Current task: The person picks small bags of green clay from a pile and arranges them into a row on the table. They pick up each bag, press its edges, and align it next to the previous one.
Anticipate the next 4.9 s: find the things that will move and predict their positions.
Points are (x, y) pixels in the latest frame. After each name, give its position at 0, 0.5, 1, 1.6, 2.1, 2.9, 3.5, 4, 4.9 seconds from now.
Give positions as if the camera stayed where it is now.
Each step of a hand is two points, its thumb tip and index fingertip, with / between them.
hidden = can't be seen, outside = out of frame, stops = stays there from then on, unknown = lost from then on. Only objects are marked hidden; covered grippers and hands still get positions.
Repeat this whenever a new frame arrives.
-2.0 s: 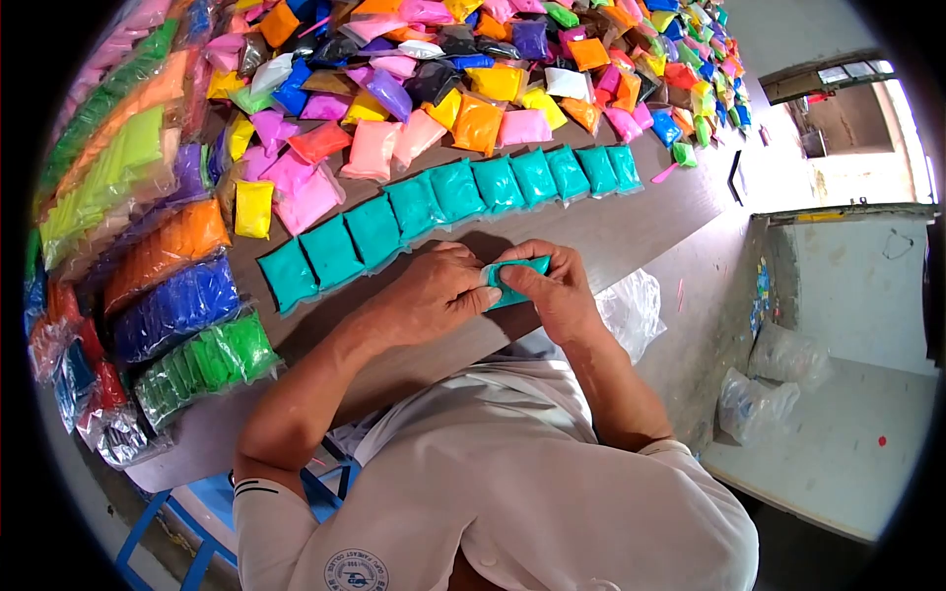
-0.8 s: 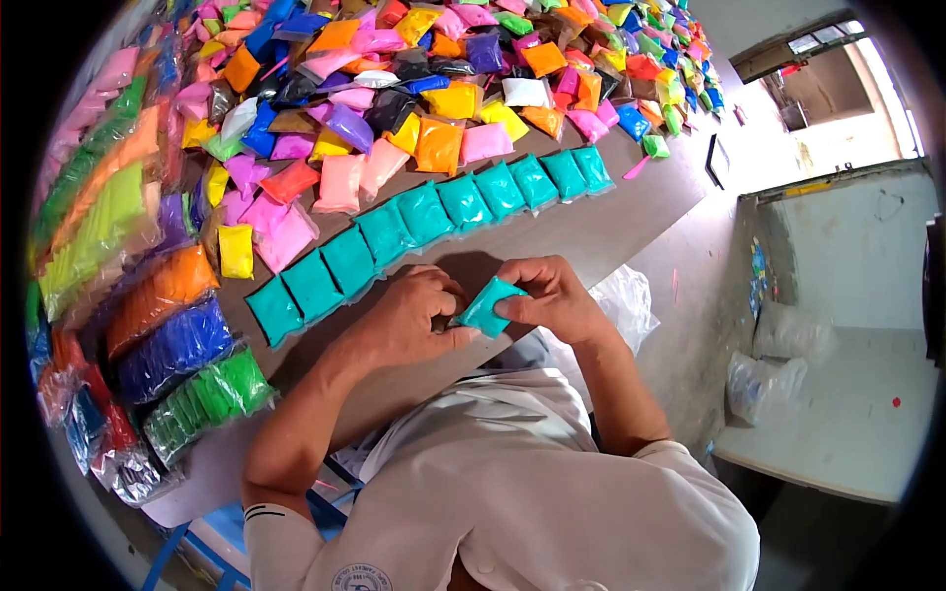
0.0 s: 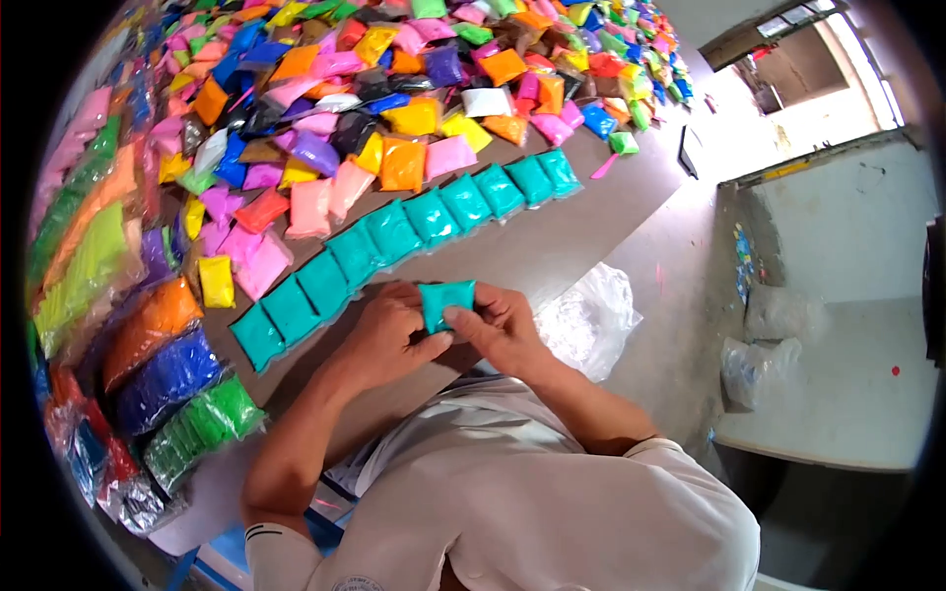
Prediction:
teal green clay bag: (446, 304) (590, 198) (581, 168) stops
left hand: (447, 342)/(433, 334) (444, 336)/(429, 335) (444, 328)/(435, 329) (445, 331)/(431, 333) (442, 335)/(429, 335) (442, 337)/(427, 336) (440, 339)/(438, 295) (433, 345)/(422, 286) (445, 338)/(434, 331)
right hand: (449, 316)/(439, 314) (588, 201)/(582, 200) (586, 159)/(596, 153) (563, 170)/(572, 155) (500, 188)/(510, 172) (361, 258)/(366, 234) (311, 322)/(304, 294) (312, 318)/(306, 297) (309, 159)/(306, 145)

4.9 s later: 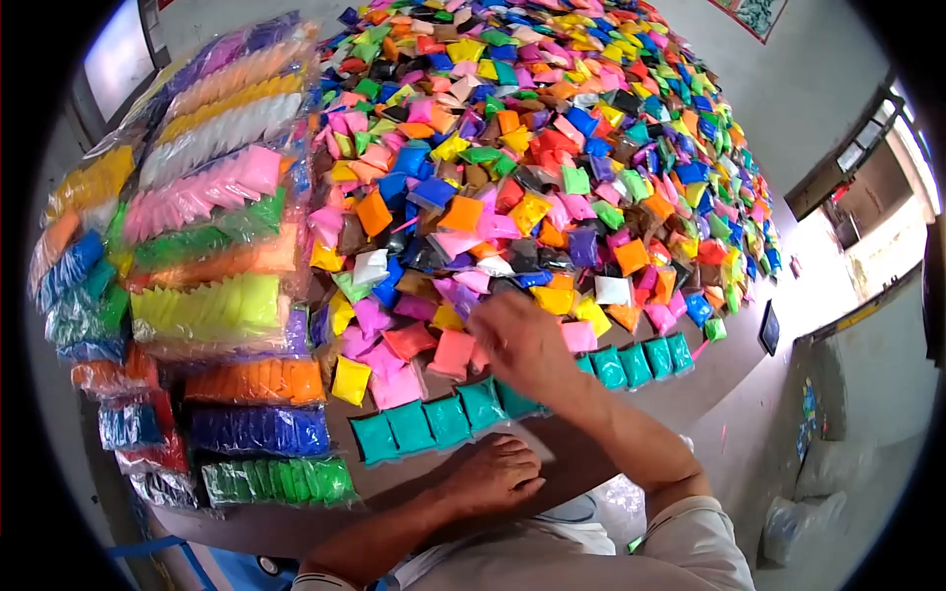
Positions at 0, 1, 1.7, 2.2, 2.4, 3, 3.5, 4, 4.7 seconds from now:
teal green clay bag: hidden hidden (442, 129) (582, 419) (567, 447) (550, 452) stops
left hand: (540, 485)/(532, 477) (539, 486)/(530, 480) (535, 488)/(530, 479) (540, 475)/(535, 471) (545, 482)/(541, 470) (544, 476)/(543, 460) (544, 474)/(546, 458) (545, 479)/(538, 468) (548, 474)/(544, 462)
right hand: (479, 331)/(480, 320) (456, 136)/(458, 130) (450, 126)/(448, 130) (581, 411)/(572, 402) (565, 445)/(552, 439) (557, 446)/(546, 441) (558, 459)/(552, 454) (550, 463)/(542, 454) (552, 457)/(542, 463)

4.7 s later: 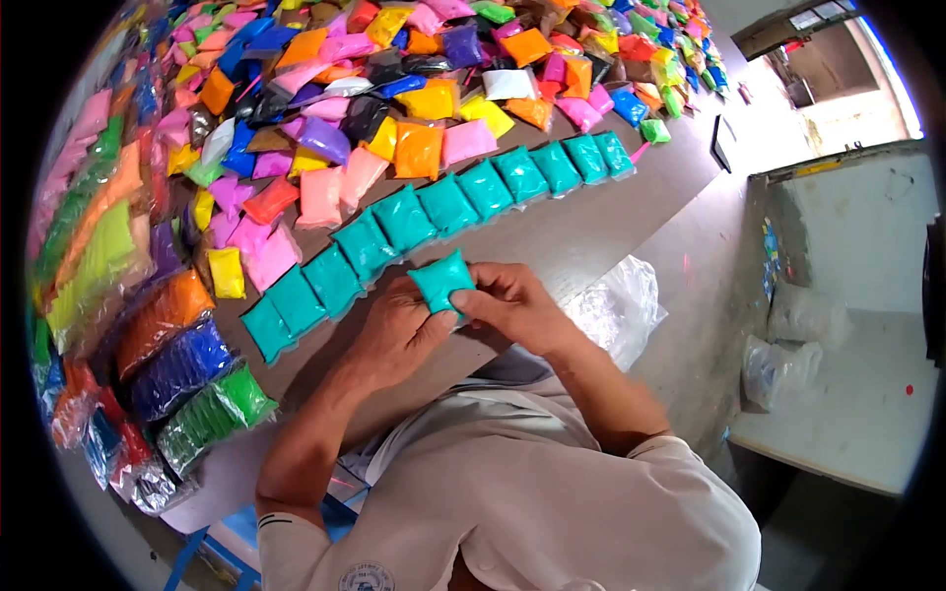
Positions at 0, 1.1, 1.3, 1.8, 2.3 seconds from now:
teal green clay bag: (442, 284) (640, 147) stops
left hand: (458, 318)/(455, 305) (462, 318)/(452, 321) (461, 317)/(452, 319) (455, 322)/(447, 322) (456, 326)/(445, 326)
right hand: (454, 294)/(446, 305) (640, 156)/(651, 147) (639, 149)/(652, 139) (612, 153)/(622, 142) (552, 167)/(561, 153)

